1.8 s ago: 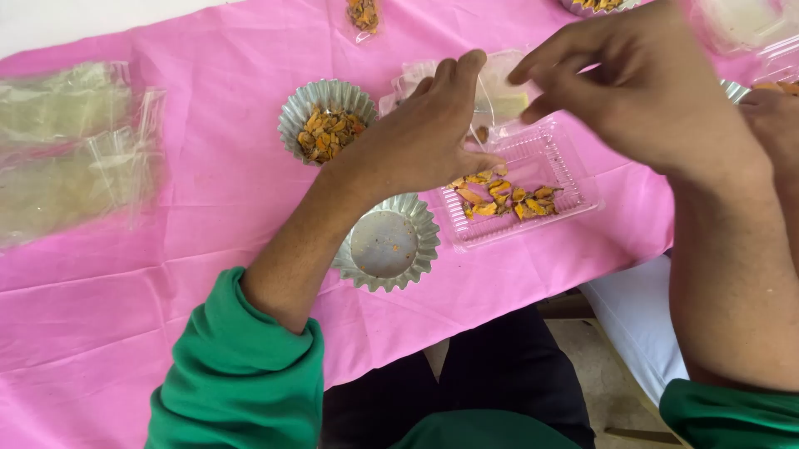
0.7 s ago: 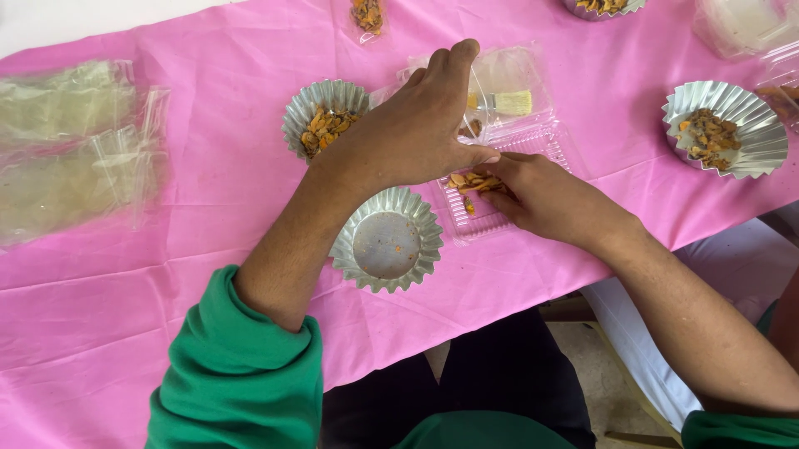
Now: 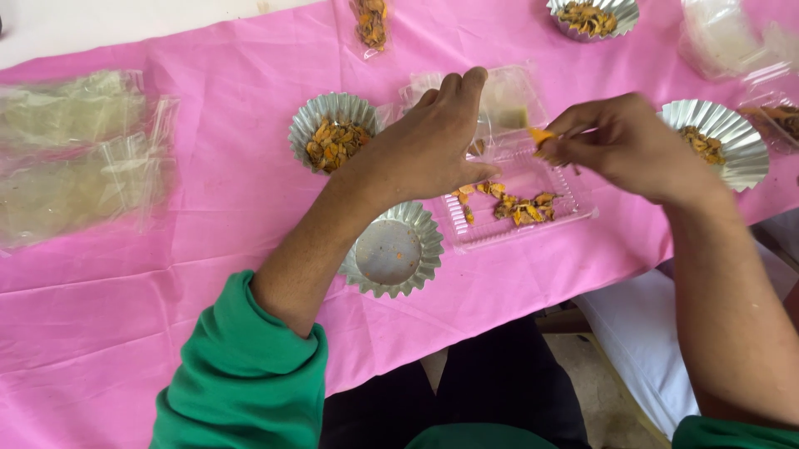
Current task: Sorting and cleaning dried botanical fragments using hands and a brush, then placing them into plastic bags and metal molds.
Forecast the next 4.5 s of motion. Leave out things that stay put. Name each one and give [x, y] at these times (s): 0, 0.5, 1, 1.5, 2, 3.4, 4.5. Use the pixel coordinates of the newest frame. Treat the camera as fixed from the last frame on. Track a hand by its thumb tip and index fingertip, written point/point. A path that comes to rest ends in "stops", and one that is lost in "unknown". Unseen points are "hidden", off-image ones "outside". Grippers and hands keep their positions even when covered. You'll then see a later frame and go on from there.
clear plastic zip bag: [484, 130] [490, 112] [453, 96] [433, 105] [460, 108] stops
dried orange botanical fragments: [512, 206] [512, 206] [512, 206] [470, 198] [518, 203] [499, 194] [529, 207]
left hand: [494, 181]/[483, 95] [512, 156]/[488, 91] [511, 84]/[447, 39] [483, 100]/[428, 69] [499, 139]/[456, 74] [495, 144]/[459, 73] [499, 140]/[459, 80]
right hand: [549, 151]/[540, 151] [516, 88]/[506, 106] [482, 207]/[461, 180] [470, 213]/[453, 198] [505, 168]/[494, 158] [503, 205]/[499, 209] [523, 174]/[507, 155]

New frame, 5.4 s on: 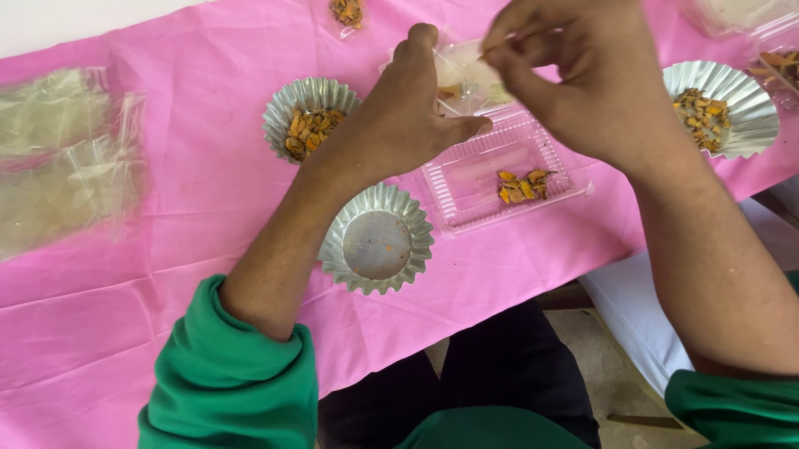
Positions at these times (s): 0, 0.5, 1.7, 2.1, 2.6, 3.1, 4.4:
dried orange botanical fragments: [522, 186] [517, 183] [513, 31] [451, 94] stops
left hand: [490, 126]/[450, 54] [477, 126]/[443, 48] [487, 129]/[456, 50] [490, 124]/[451, 58] [484, 119]/[438, 46] stops
right hand: [490, 50]/[481, 58] [504, 199]/[506, 180] [497, 55]/[497, 38] [483, 23]/[472, 27] [570, 187]/[522, 173] [539, 191]/[531, 189] [510, 188]/[494, 180]

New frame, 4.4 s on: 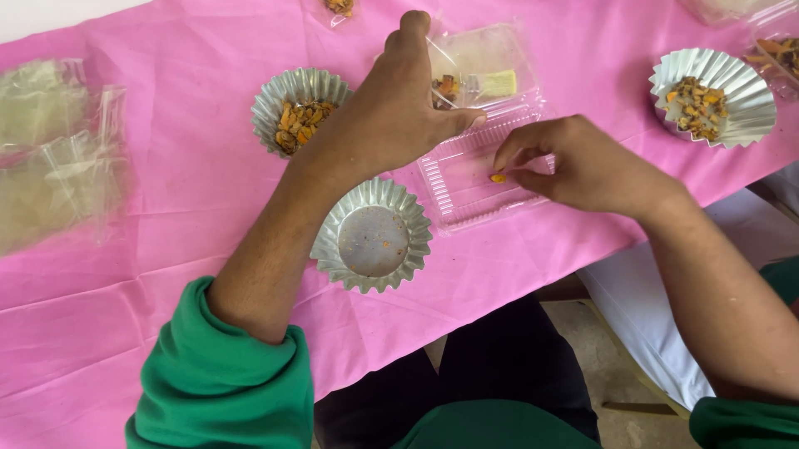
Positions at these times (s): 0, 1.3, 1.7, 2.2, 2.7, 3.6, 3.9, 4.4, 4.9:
clear plastic zip bag: [447, 82] [447, 83] [447, 87] [441, 66] [438, 74] [412, 40] [405, 57] [376, 17] [313, 4]
dried orange botanical fragments: [446, 87] [446, 88] [447, 93] [440, 75] [439, 91] [389, 71] [388, 102] [368, 85] [308, 66]
left hand: [477, 118]/[437, 36] [478, 119]/[441, 37] [485, 120]/[437, 37] [495, 98]/[421, 16] outside/[395, 20] outside outside outside outside
right hand: [509, 181]/[493, 173] [549, 182]/[531, 186] [561, 111]/[581, 130] [477, 17]/[461, 19] [450, 33]/outside [459, 68]/[410, 25] [448, 75]/[417, 85] [436, 56]/[397, 18] outside

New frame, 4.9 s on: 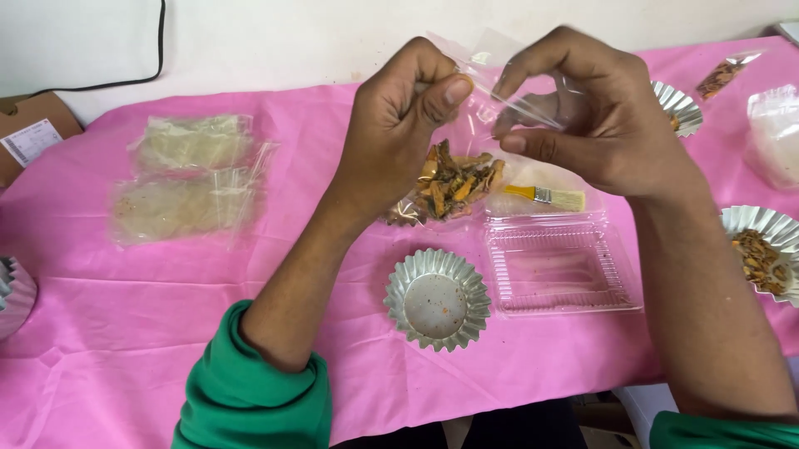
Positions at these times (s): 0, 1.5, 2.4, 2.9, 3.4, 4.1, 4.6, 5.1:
clear plastic zip bag: [464, 150] [514, 198] [522, 199] [531, 190] [549, 176] [503, 152] [510, 95] [548, 79]
dried orange botanical fragments: [449, 182] [515, 209] [524, 209] [531, 198] [547, 195] [498, 179] [508, 95] [548, 71]
left hand: [464, 82]/[448, 108] [505, 166]/[479, 180] [493, 157]/[473, 171] [471, 184]/[467, 187] [502, 156]/[462, 177] [471, 100]/[436, 133] [507, 169]/[469, 71] [520, 146]/[532, 115]
right hand: [501, 142]/[507, 92] [497, 157]/[500, 162] [494, 150]/[506, 151] [498, 153]/[509, 152] [517, 152]/[513, 141] [492, 173]/[486, 161] [519, 66]/[508, 67] [524, 91]/[493, 56]

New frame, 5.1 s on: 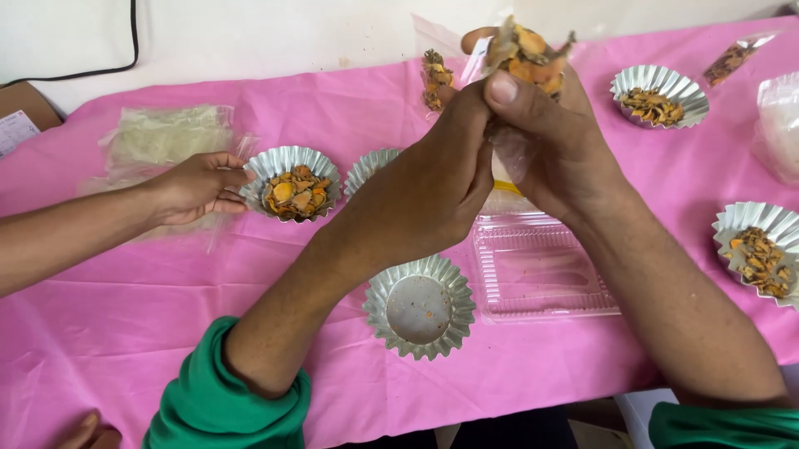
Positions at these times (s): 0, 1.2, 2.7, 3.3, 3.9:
clear plastic zip bag: [527, 69] [535, 84] [538, 89] [485, 76] [495, 93]
dried orange botanical fragments: [527, 60] [531, 81] [527, 90] [487, 67] [495, 85]
left hand: [497, 146]/[512, 109] [453, 120]/[458, 123] [445, 131]/[483, 140] [452, 122]/[453, 114] [450, 119]/[435, 114]
right hand: [497, 85]/[467, 42] [496, 75]/[475, 70] [508, 76]/[481, 59] [540, 78]/[502, 40] [529, 72]/[515, 81]

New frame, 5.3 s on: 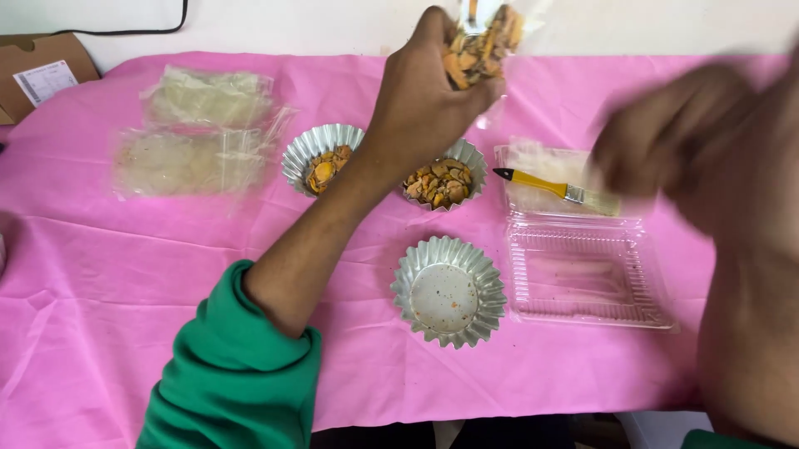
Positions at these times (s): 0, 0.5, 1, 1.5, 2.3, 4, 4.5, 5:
clear plastic zip bag: [484, 47] [537, 62] [548, 84] [566, 81] [619, 88] [577, 84] [593, 72] [566, 71]
dried orange botanical fragments: [481, 50] [537, 59] [548, 87] [563, 85] [613, 89] [554, 91] [584, 75] [559, 70]
left hand: [496, 85]/[470, 61] [560, 108]/[530, 53] [585, 197]/[557, 92] [560, 167]/[550, 85] [577, 194]/[524, 67] [583, 167]/[521, 44] [523, 100]/[537, 76] [510, 86]/[523, 84]
right hand: [648, 161]/[636, 172] [582, 51]/[524, 10] [523, 113]/[513, 43] [532, 92]/[540, 37] [667, 29]/[684, 35] unknown

